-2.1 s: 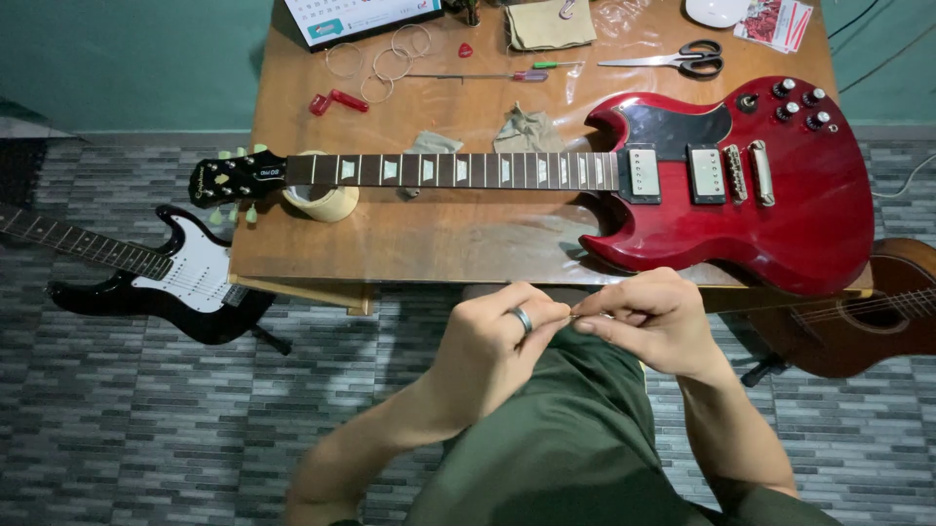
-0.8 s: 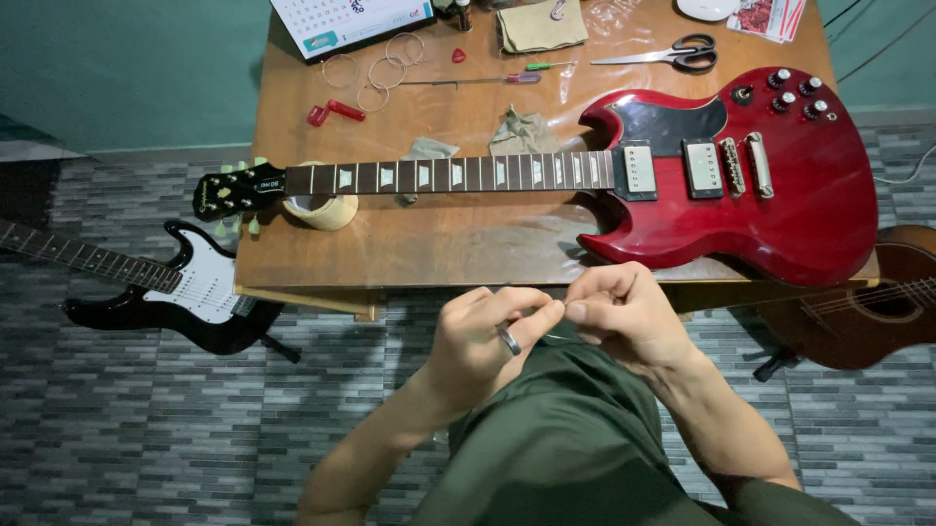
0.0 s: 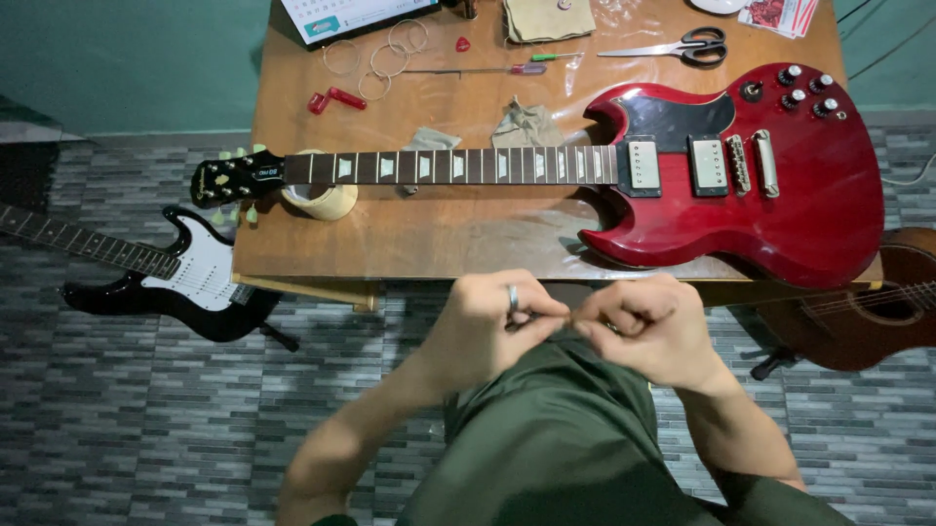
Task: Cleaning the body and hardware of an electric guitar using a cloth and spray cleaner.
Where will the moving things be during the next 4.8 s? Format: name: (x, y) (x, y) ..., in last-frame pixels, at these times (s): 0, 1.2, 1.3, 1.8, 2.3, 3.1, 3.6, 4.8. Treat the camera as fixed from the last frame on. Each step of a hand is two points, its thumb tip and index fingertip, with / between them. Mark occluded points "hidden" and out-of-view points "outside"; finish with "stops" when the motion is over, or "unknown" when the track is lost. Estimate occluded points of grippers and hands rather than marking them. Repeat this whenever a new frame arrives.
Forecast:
thin coiled guitar string: (570, 320) (526, 280) (524, 278) (545, 290) (545, 270) (541, 253) stops
left hand: (565, 310)/(568, 310) (453, 213)/(477, 248) (447, 219)/(469, 237) (535, 258)/(546, 278) (534, 243)/(529, 277) (494, 223)/(510, 230) (467, 212)/(487, 221) (523, 225)/(532, 241)
right hand: (571, 324)/(582, 326) (574, 278)/(564, 268) (578, 273)/(564, 271) (551, 292)/(542, 289) (565, 248)/(549, 257) (593, 231)/(584, 221) (590, 248)/(579, 236) (559, 244)/(549, 248)

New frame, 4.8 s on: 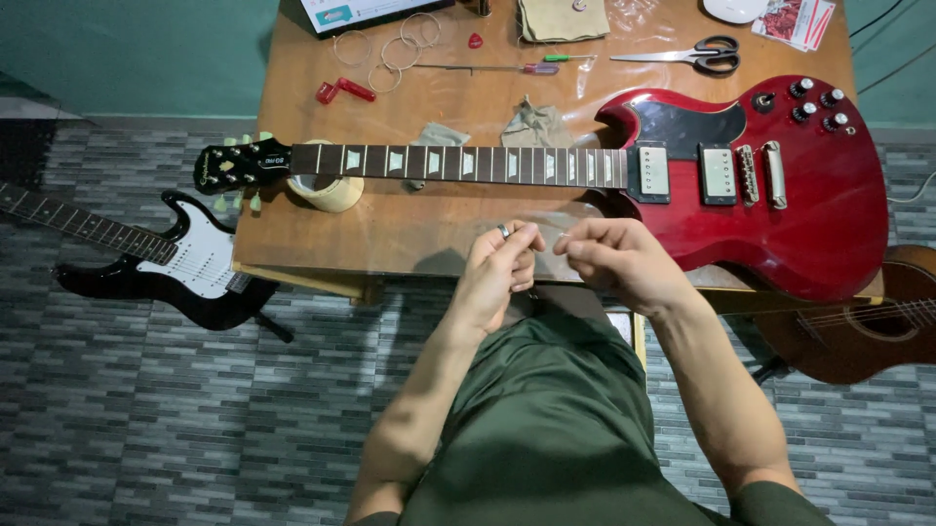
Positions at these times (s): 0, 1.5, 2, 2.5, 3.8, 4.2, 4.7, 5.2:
thin coiled guitar string: (544, 256) (531, 244) (526, 250) (544, 261) (559, 273) (569, 250) (562, 259) (553, 255)
left hand: (532, 229)/(541, 245) (491, 210)/(479, 243) (484, 209)/(474, 244) (543, 237)/(528, 269) (571, 233)/(574, 259) (544, 234)/(553, 261) (546, 225)/(560, 251) (522, 216)/(541, 239)
right hand: (569, 250)/(558, 253) (618, 244)/(605, 242) (599, 263)/(585, 256) (565, 244)/(554, 222) (585, 233)/(585, 234) (632, 230)/(624, 226) (597, 268)/(585, 278) (577, 278)/(581, 237)

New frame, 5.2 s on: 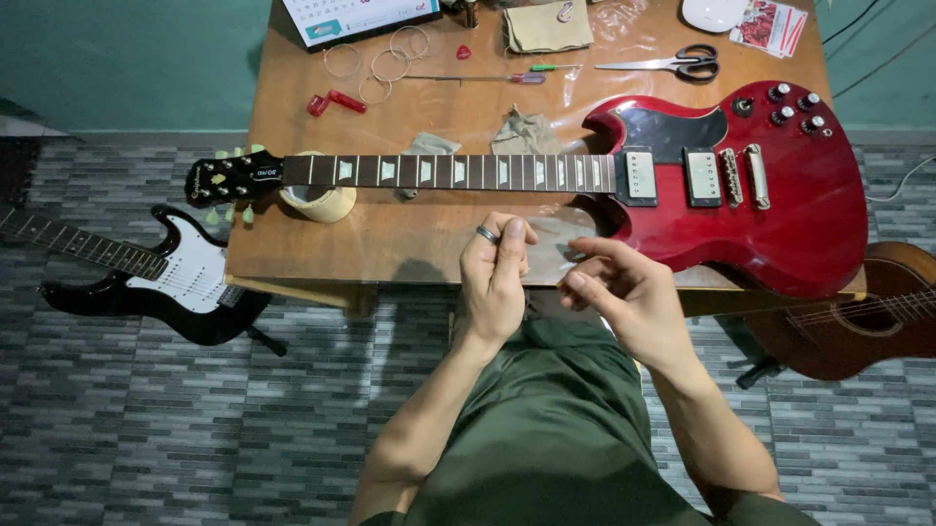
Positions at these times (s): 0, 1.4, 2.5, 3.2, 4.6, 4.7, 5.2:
thin coiled guitar string: (546, 259) (549, 252) (534, 268) (535, 272) (536, 275) (533, 274) (542, 275)
left hand: (513, 222)/(533, 244) (519, 231)/(528, 251) (491, 233)/(512, 247) (506, 238)/(528, 254) (501, 233)/(521, 249) (494, 230)/(514, 246) (521, 240)/(537, 257)
right hand: (570, 281)/(571, 241) (582, 240)/(580, 234) (566, 303)/(566, 291) (567, 318)/(556, 317) (565, 297)/(557, 277) (568, 307)/(562, 280) (562, 282)/(558, 269)

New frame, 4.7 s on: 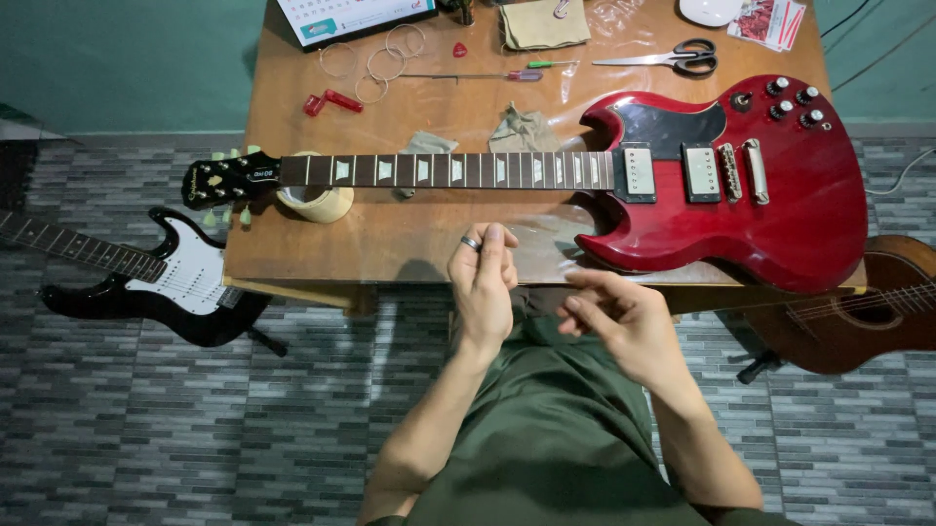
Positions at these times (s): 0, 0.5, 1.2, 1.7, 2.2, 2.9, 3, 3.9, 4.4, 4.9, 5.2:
thin coiled guitar string: (532, 272) (541, 273) (534, 272) (547, 272) (537, 274) (531, 268) (529, 265) (529, 244) (476, 196) (495, 194) (509, 199)
left hand: (493, 229)/(513, 244) (520, 238)/(537, 255) (495, 230)/(513, 246) (526, 241)/(537, 260) (509, 234)/(522, 251) (495, 232)/(510, 248) (491, 231)/(506, 247) (490, 228)/(508, 240) (441, 165)/(458, 176) (460, 170)/(484, 186) (479, 181)/(501, 201)
right hand: (568, 305)/(562, 278) (562, 280)/(558, 267) (584, 292)/(570, 280) (567, 276)/(573, 266) (550, 320)/(546, 285) (564, 297)/(568, 259) (561, 298)/(575, 250) (599, 215)/(576, 211) (549, 231)/(540, 230) (512, 177)/(539, 152) (532, 187)/(522, 170)

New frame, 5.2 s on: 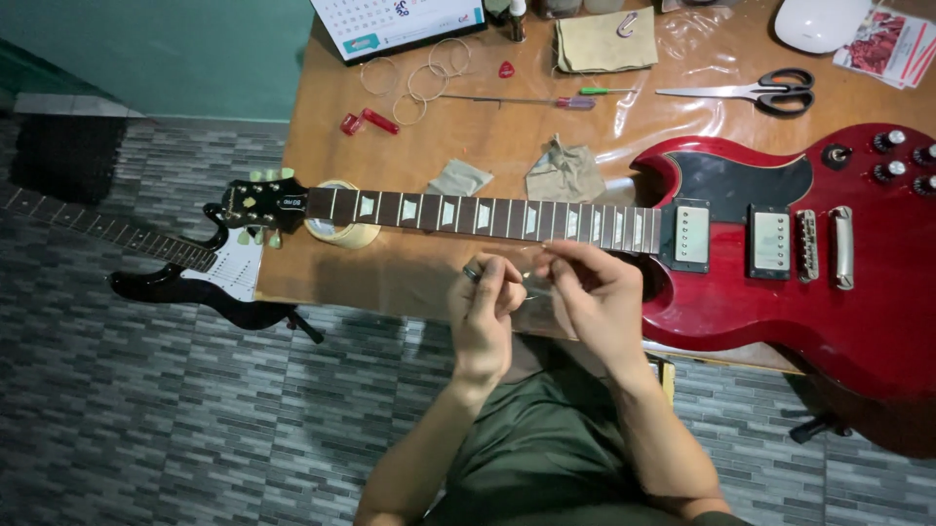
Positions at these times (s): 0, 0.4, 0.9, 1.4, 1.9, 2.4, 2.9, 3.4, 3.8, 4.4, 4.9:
thin coiled guitar string: (528, 278) (525, 300) (494, 320) (521, 369) (524, 346) (516, 343) (525, 347) (538, 356) (565, 397) (558, 405) (558, 407)
left hand: (496, 258)/(519, 279) (486, 267)/(503, 288) (455, 288)/(478, 311) (490, 379)/(525, 386) (478, 321)/(491, 347) (468, 317)/(489, 349) (476, 331)/(503, 353) (481, 338)/(510, 358) (571, 421)/(572, 394) (537, 394)/(550, 387) (538, 387)/(547, 381)
right hand: (557, 263)/(547, 246) (560, 317)/(544, 291) (537, 359)/(543, 290) (532, 338)/(565, 311) (589, 407)/(583, 405) (583, 360)/(591, 318) (558, 366)/(553, 346) (569, 352)/(576, 336) (570, 408)/(565, 396) (591, 419)/(595, 406) (582, 420)/(585, 408)

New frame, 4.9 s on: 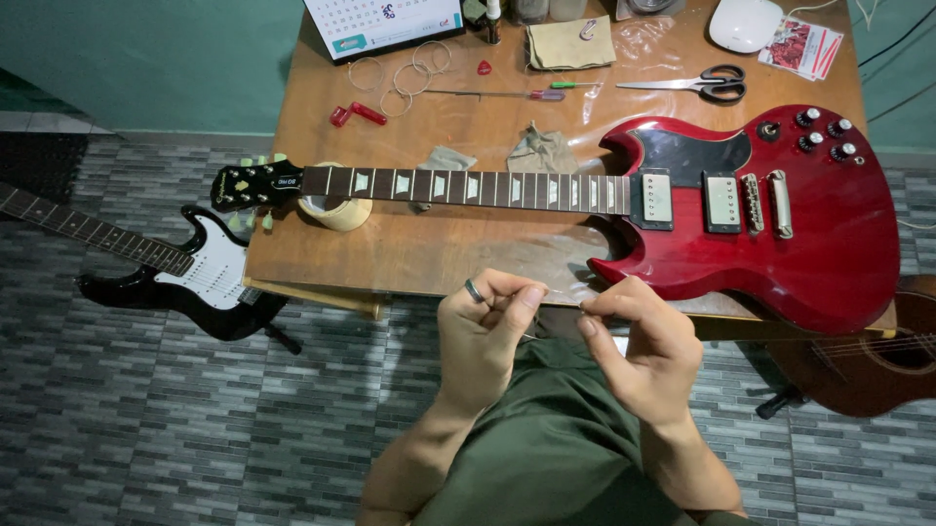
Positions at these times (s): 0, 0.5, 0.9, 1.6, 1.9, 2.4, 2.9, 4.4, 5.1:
thin coiled guitar string: (556, 314) (521, 279) (435, 160) (432, 54) (445, 55) stops
small brown spray bottle with white nozzle: (493, 20) (493, 20) (493, 20) (493, 20) (493, 20) (493, 20) (493, 12) (864, 255) (827, 300)
left hand: (539, 290)/(545, 289) (490, 262)/(500, 262) (430, 147)/(435, 149) (411, 50)/(413, 38) (458, 51)/(422, 51) (481, 185)/(476, 195) (492, 229)/(489, 253) (517, 301)/(525, 310) (514, 296)/(521, 305)
right hand: (580, 314)/(581, 304) (570, 263)/(561, 256) (528, 254)/(535, 253) (530, 246)/(537, 250) (533, 246)/(541, 248) (539, 255)/(540, 250) (480, 17)/(501, 5) (866, 246)/(872, 224) (857, 281)/(864, 252)

